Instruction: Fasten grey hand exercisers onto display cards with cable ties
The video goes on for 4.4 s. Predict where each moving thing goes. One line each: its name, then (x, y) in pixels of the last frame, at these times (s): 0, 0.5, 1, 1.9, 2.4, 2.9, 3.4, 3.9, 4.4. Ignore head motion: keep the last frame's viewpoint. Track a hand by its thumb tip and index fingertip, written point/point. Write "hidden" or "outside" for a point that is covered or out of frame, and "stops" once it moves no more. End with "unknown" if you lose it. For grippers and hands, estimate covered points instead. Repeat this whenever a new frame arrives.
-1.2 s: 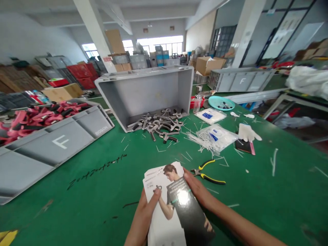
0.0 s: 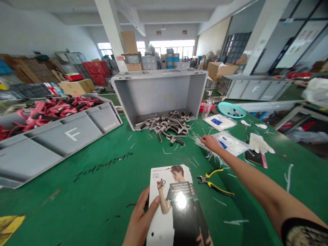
printed display card: (176, 206) (172, 211) (164, 216) (146, 229) (145, 223) (152, 218) (153, 217) (153, 218) (147, 217)
white cable tie: (199, 139) (200, 148) (205, 163) (156, 195) (156, 200) (147, 210) (144, 213) (145, 215) (143, 219)
left hand: (158, 199)/(156, 186) (164, 213)/(158, 193) unknown
right hand: (198, 142)/(199, 140) (200, 148)/(200, 151) (205, 157)/(208, 162) (148, 199)/(149, 199) (151, 204)/(148, 201) (145, 213)/(143, 216) (144, 214)/(144, 216) (149, 211)/(143, 221) (145, 219)/(143, 219)

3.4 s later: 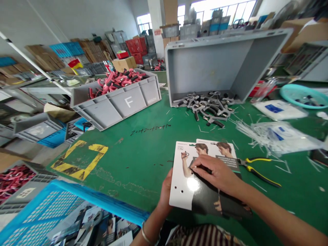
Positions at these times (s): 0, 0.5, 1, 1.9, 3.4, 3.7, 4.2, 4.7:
printed display card: (195, 176) (195, 176) (193, 173) (200, 172) (212, 177) stops
white cable tie: hidden hidden hidden (243, 131) (212, 147) (195, 152) (193, 154) (191, 155)
left hand: (183, 178)/(184, 177) (188, 178)/(184, 182) (183, 171)/(179, 160) (192, 169)/(188, 163) (189, 161)/(190, 157) (182, 153)/(188, 157) (186, 171)/(186, 171) (191, 167)/(193, 167)
right hand: (194, 169)/(193, 171) (198, 168)/(192, 173) (196, 172)/(194, 172) (243, 134)/(245, 133) (207, 149)/(204, 149) (192, 153)/(193, 156) (193, 152)/(194, 155) (191, 154)/(191, 155)

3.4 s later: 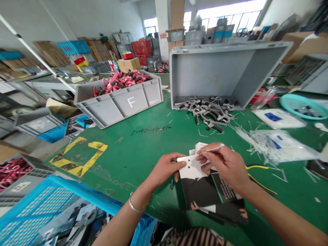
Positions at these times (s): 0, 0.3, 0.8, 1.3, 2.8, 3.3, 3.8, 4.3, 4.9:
printed display card: (209, 180) (209, 177) (210, 177) (209, 179) (210, 166) (219, 180) stops
grey hand exerciser: (212, 125) (212, 125) (212, 125) (212, 125) (214, 125) (219, 121) (213, 173) (210, 169) (208, 172)
white cable tie: hidden hidden hidden hidden (211, 173) (223, 188) hidden hidden hidden
white cable tie: (210, 150) (193, 155) (192, 157) (189, 157) (204, 188) (220, 205) stops
left hand: (188, 163)/(188, 160) (181, 156)/(186, 159) (184, 173)/(184, 174) (188, 170)/(191, 169) (191, 176)/(187, 164) (188, 156)/(183, 144) (203, 154)/(209, 153) (208, 158)/(219, 158) (203, 173)/(203, 168)
right hand: (205, 152)/(202, 152) (190, 156)/(191, 159) (192, 155)/(192, 158) (190, 157)/(189, 157) (225, 128)/(223, 128) (227, 130)/(229, 136) (226, 169)/(224, 159) (232, 186)/(222, 177) (229, 176)/(223, 167)

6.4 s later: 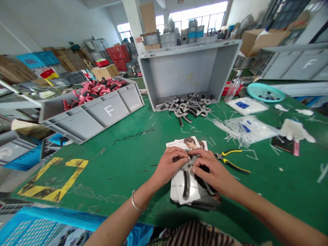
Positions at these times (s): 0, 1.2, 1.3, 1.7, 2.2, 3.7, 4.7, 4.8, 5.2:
printed display card: (191, 170) (191, 170) (191, 170) (191, 170) (191, 170) (191, 170) (191, 170) (195, 168) (179, 159)
grey hand exerciser: (189, 167) (188, 165) (188, 167) (192, 159) (191, 161) (191, 160) (189, 159) (191, 159) (174, 156)
white cable tie: (190, 163) (188, 167) (188, 169) hidden hidden hidden hidden hidden hidden
white cable tie: hidden hidden hidden hidden (182, 175) (186, 173) (181, 173) (184, 176) (169, 176)
left hand: (189, 160)/(190, 160) (195, 189)/(196, 183) (193, 194)/(185, 176) (185, 181)/(179, 182) (176, 181)/(179, 181) (183, 175)/(186, 175) (181, 180)/(180, 174) (178, 178)/(178, 174) (160, 177)/(159, 172)
right hand: (192, 168)/(196, 174) (192, 161)/(191, 162) (193, 168)/(192, 169) (194, 178)/(194, 181) (191, 176)/(186, 177) (189, 173)/(192, 177) (187, 176)/(186, 178) (191, 182)/(189, 186) (217, 167)/(214, 160)

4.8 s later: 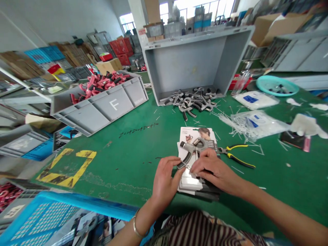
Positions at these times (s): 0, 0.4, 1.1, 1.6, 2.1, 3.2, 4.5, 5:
printed display card: (199, 160) (183, 151) (115, 155) stops
printed display card: hidden (208, 162) (200, 164) (199, 163) (204, 161) (195, 158) (180, 159) (179, 158)
grey hand exerciser: (194, 152) (177, 150) (112, 154) stops
white cable tie: (188, 167) (174, 168) hidden hidden hidden hidden hidden hidden
white cable tie: hidden hidden hidden (238, 115) (249, 119) (205, 125) (175, 146) (173, 146)
left hand: (182, 169)/(182, 165) (165, 167)/(164, 163) (193, 160)/(181, 147) (193, 160)/(181, 147) (197, 148)/(200, 137) (173, 149)/(173, 145) (170, 164)/(170, 162) unknown
right hand: (195, 172)/(194, 176) (221, 159)/(218, 152) (233, 126)/(235, 126) (238, 114)/(238, 117) (262, 125)/(239, 118) (202, 126)/(201, 127) (178, 144)/(176, 146) (176, 146)/(175, 148)

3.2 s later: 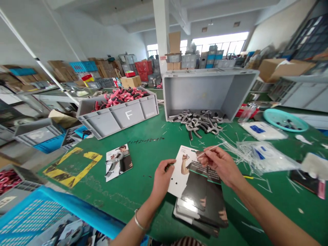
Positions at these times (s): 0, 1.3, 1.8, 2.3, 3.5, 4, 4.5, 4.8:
printed display card: (197, 181) (181, 179) (180, 177) (180, 176) (185, 167) (182, 174) (184, 176) (186, 181)
white cable tie: (210, 150) (179, 164) (177, 164) (176, 168) hidden hidden hidden hidden
left hand: (176, 167)/(177, 163) (171, 183)/(171, 180) unknown
right hand: (207, 150)/(205, 151) (182, 163)/(180, 165) (179, 165)/(178, 166) (177, 170)/(175, 170) unknown

